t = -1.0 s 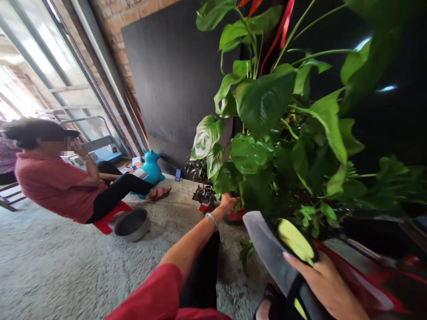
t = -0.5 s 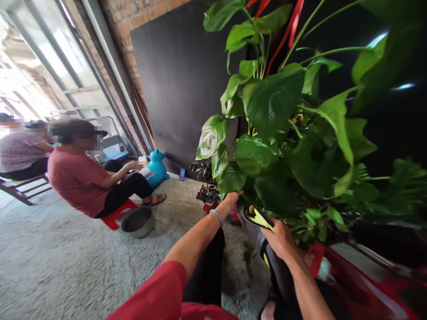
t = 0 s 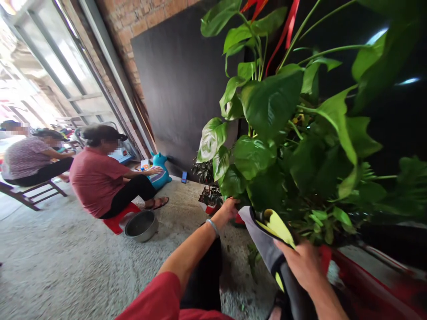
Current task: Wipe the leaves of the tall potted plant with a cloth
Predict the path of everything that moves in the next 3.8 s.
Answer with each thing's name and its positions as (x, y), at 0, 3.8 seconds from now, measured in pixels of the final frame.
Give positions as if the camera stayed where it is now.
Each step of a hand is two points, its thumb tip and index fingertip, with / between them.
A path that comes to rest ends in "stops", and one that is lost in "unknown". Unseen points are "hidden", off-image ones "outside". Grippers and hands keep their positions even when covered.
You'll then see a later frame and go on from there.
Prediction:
gray and yellow cloth: (274, 244) (413, 303)
small-leaved green branch: (312, 226) (301, 243)
left hand: (241, 197)/(241, 196) (286, 258)/(290, 246)
right hand: (276, 231)/(273, 225) (408, 290)/(412, 298)

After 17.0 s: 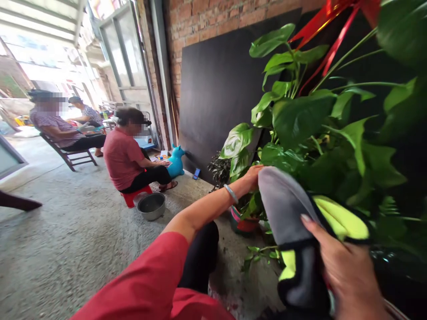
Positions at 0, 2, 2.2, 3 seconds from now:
gray and yellow cloth: hidden (333, 211) (315, 210) (270, 208)
left hand: (272, 165)/(271, 169) (271, 191)/(267, 194) (271, 190)/(267, 194) (245, 189)/(241, 189)

